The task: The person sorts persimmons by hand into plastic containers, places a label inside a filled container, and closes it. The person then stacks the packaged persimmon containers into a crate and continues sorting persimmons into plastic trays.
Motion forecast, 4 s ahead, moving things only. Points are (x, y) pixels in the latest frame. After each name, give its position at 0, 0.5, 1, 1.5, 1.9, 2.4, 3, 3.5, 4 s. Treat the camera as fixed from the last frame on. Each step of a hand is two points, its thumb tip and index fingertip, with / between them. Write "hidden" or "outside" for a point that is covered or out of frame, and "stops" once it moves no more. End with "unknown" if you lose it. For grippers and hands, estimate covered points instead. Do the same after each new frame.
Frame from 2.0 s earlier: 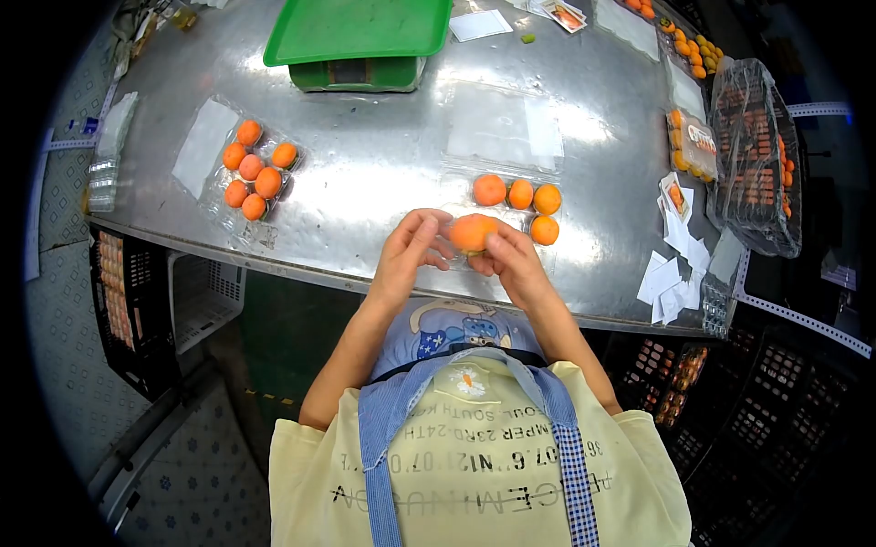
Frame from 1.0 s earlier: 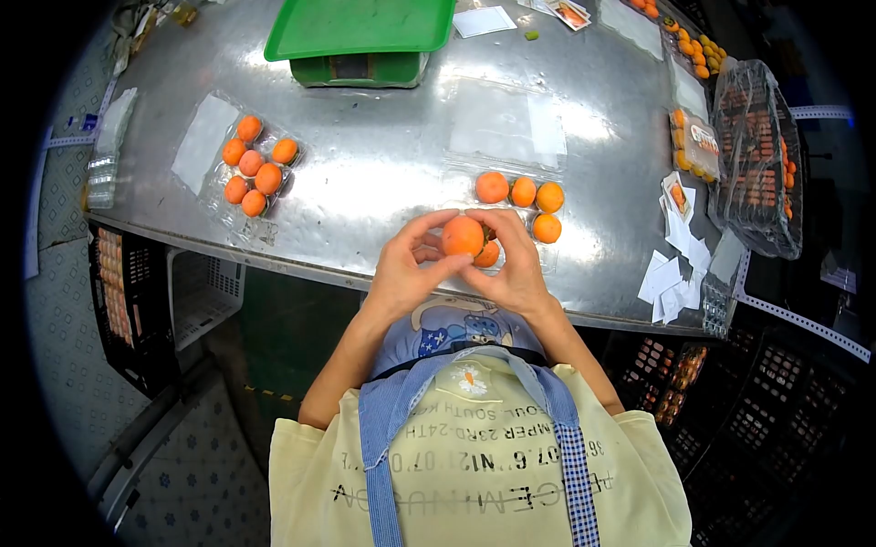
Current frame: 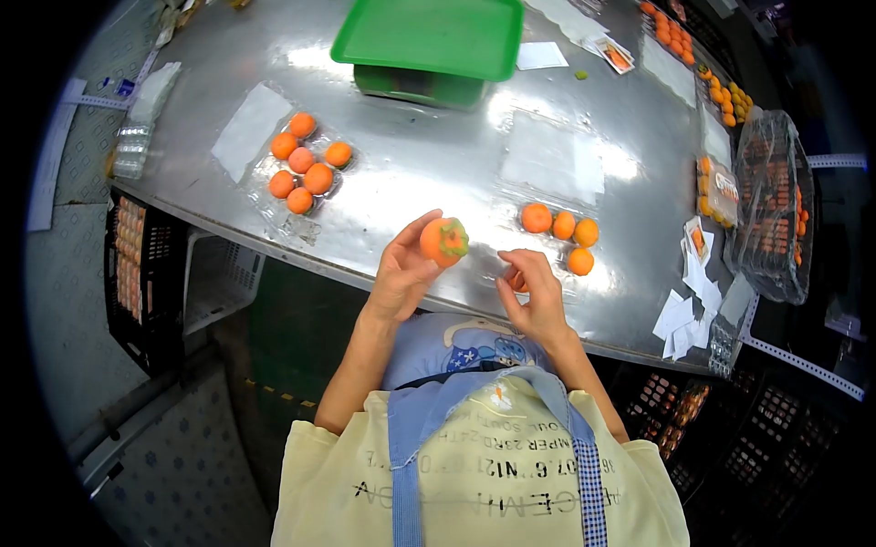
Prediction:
orange persimmon: (443, 241) (347, 237) (276, 226) (282, 227) stops
orange persimmon: (537, 217) (537, 217) (537, 217) (537, 217) (537, 217) (534, 217) (541, 251) (539, 264) (539, 272)
left hand: (434, 262)/(440, 212) (339, 251)/(336, 218) (277, 235)/(263, 209) (282, 238)/(269, 212) (284, 237)/(268, 212) (372, 239)/(374, 219) (548, 269)/(544, 223) (548, 280)/(547, 235) (536, 261)/(548, 259)
right hand: (503, 282)/(504, 256) (446, 274)/(435, 254) (422, 260)/(410, 242) (423, 261)/(413, 247) (439, 262)/(433, 250) (534, 232)/(545, 197) (550, 274)/(568, 230) (569, 262)/(564, 244) (566, 261)/(559, 249)

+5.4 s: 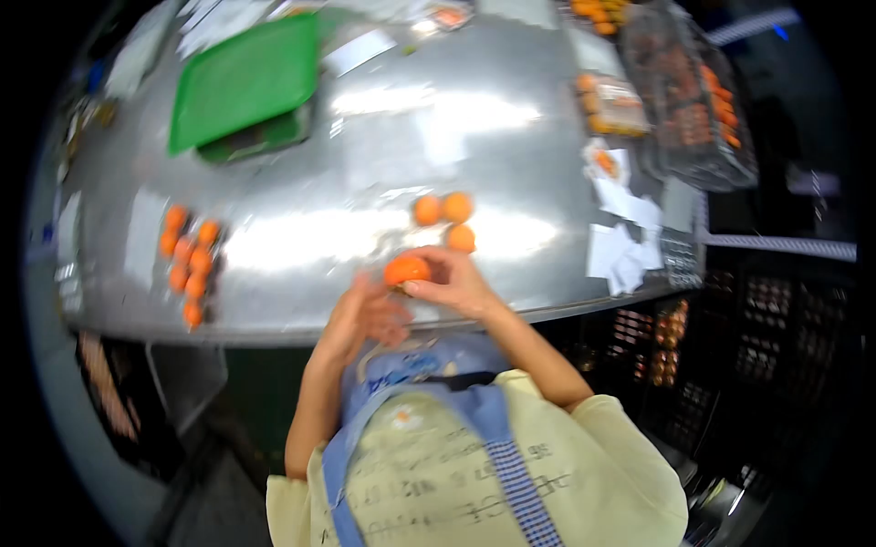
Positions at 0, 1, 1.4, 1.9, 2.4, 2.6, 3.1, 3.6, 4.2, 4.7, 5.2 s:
orange persimmon: (427, 211) (429, 209) (407, 254) (388, 270) (411, 271) (598, 153) hidden hidden hidden hidden hidden
yellow-orange persimmon: (457, 206) (457, 206) (457, 206) (457, 206) (457, 206) (457, 206) (457, 206) (457, 214) (410, 250) (417, 279) (422, 215)
left hand: (357, 270)/(400, 288) (361, 272)/(347, 254) (391, 262)/(392, 232) (362, 270)/(379, 240) (393, 277)/(395, 248) (392, 276)/(397, 254) (388, 271)/(394, 258) (398, 262)/(403, 252) (381, 236)/(414, 241) (401, 257)/(410, 263) (355, 275)/(353, 261)
right hand: (414, 282)/(404, 256) (435, 224)/(430, 192) (409, 275)/(403, 223) (404, 297)/(400, 248) (413, 289)/(413, 242) (607, 166)/(597, 148) (476, 212)/(482, 181) (459, 226)/(460, 195) (432, 248)/(425, 226) (429, 291)/(416, 250) (428, 229)/(428, 199)

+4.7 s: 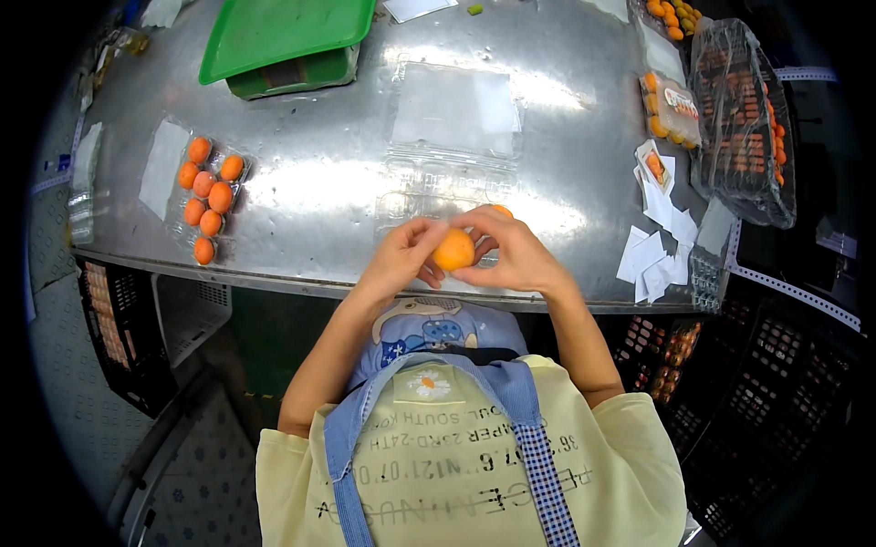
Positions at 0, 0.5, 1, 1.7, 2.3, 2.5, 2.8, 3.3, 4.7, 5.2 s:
yellow-orange persimmon: (453, 249) (467, 181) (468, 182) (476, 173) stops
yellow-orange persimmon: (500, 213) (500, 213) (500, 213) (502, 227) (459, 249) (456, 249) (454, 248) (452, 245) hidden hidden
left hand: (440, 223)/(447, 230) (384, 232)/(384, 217) (394, 236)/(396, 224) (434, 249)/(436, 226) (460, 275)/(459, 216) (443, 244)/(456, 217) (436, 238)/(456, 229) (447, 247)/(447, 220) (382, 235)/(387, 223) (421, 249)/(420, 224)
right hand: (464, 264)/(457, 218) (470, 196)/(476, 166) (471, 200)/(478, 167) (497, 251)/(506, 209) (470, 274)/(475, 218) (459, 273)/(462, 222) (457, 272)/(460, 223) (461, 257)/(461, 222) (433, 267)/(432, 234) (432, 262)/(439, 225)

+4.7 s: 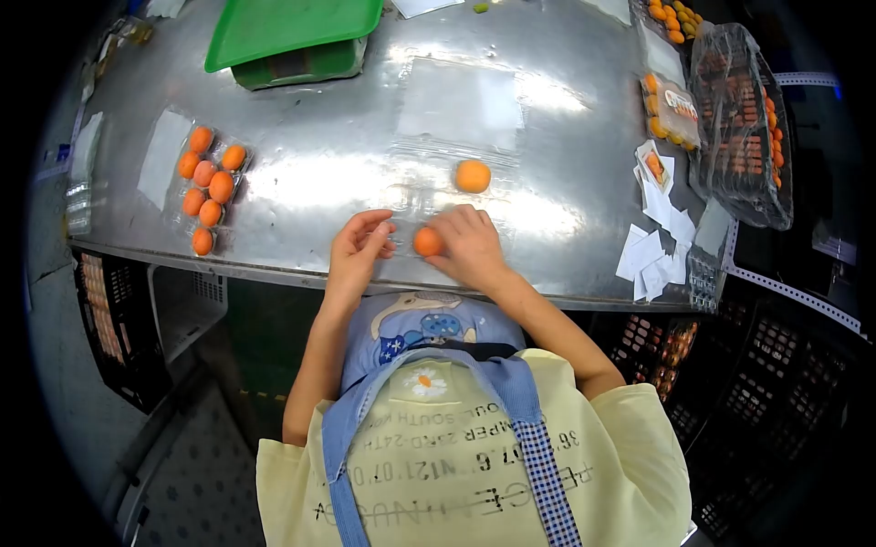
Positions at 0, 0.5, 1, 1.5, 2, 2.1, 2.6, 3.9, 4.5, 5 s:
small red-orange persimmon: (428, 241) (430, 237) (424, 230) (428, 233) (431, 238) (431, 238) (496, 196) (605, 182) stops
left hand: (385, 225)/(390, 213) (425, 239)/(424, 215) (396, 222)/(421, 220) (427, 255)/(424, 208) (436, 264)/(430, 213) (432, 264)/(429, 213) (421, 253)/(416, 208) (485, 223)/(479, 208) (523, 209)/(515, 216) (517, 273)/(509, 272)
right hand: (435, 259)/(434, 226) (435, 253)/(444, 215) (450, 237)/(446, 217) (446, 243)/(447, 218) (445, 243)/(450, 217) (442, 253)/(445, 219) (489, 212)/(501, 178) (620, 226)/(630, 211) (633, 332)/(639, 326) (663, 364)/(666, 357)

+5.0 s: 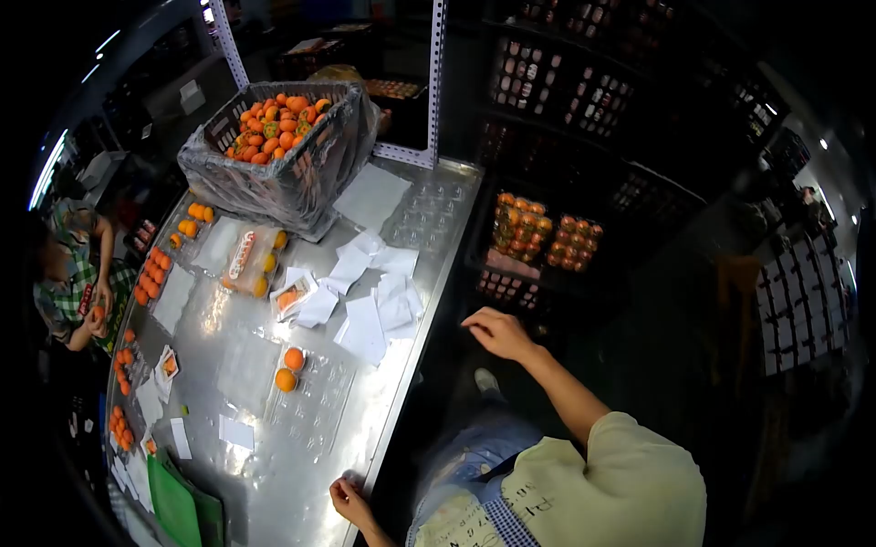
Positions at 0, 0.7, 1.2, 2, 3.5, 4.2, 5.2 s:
clear clamshell full of persimmons: (520, 227) (519, 218) (526, 217) (428, 440) (275, 518) stops
left hand: (339, 479)/(344, 478) (368, 450)/(368, 458) (367, 449)/(368, 455) (395, 477)/(403, 447) (301, 544)/(302, 534) (266, 528)/(261, 521) outside
right hand: (475, 327)/(468, 322) (534, 239)/(534, 216) (546, 231)/(545, 218) (475, 406)/(467, 394) (295, 502)/(294, 490) outside outside

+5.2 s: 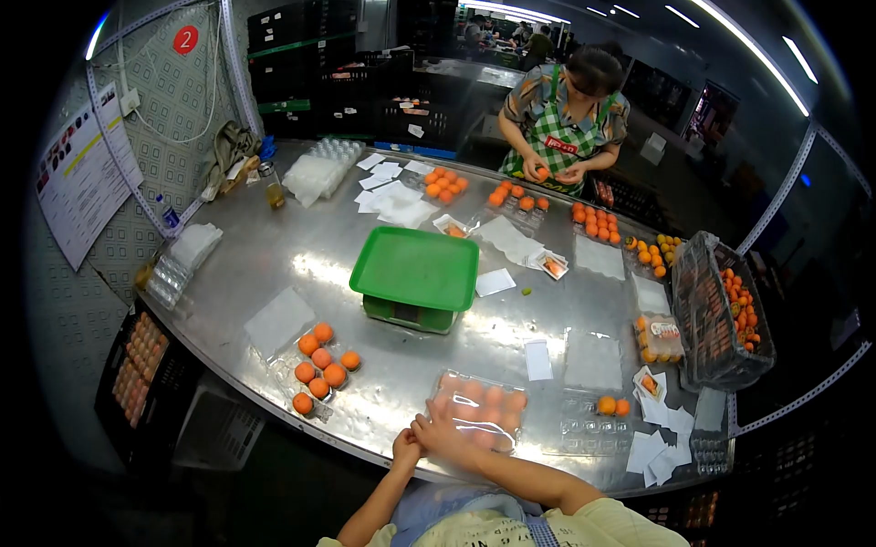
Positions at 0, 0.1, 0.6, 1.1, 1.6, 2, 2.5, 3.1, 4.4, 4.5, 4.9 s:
left hand: (426, 438)/(422, 433) (424, 437)/(422, 433) (424, 434)/(420, 431) (424, 445)/(416, 439) (427, 448)/(425, 427) (437, 453)/(436, 433) (422, 433)/(422, 415) (423, 443)/(424, 432) (494, 446)/(492, 422) stops
right hand: (423, 439)/(418, 425) (421, 439)/(418, 425) (422, 437)/(417, 423) (491, 377)/(482, 362) (493, 319)/(493, 315) (512, 310)/(514, 303) (502, 429)/(511, 411) (505, 437)/(516, 418) (500, 452)/(517, 422) (501, 452)/(518, 420) (495, 450)/(503, 420)

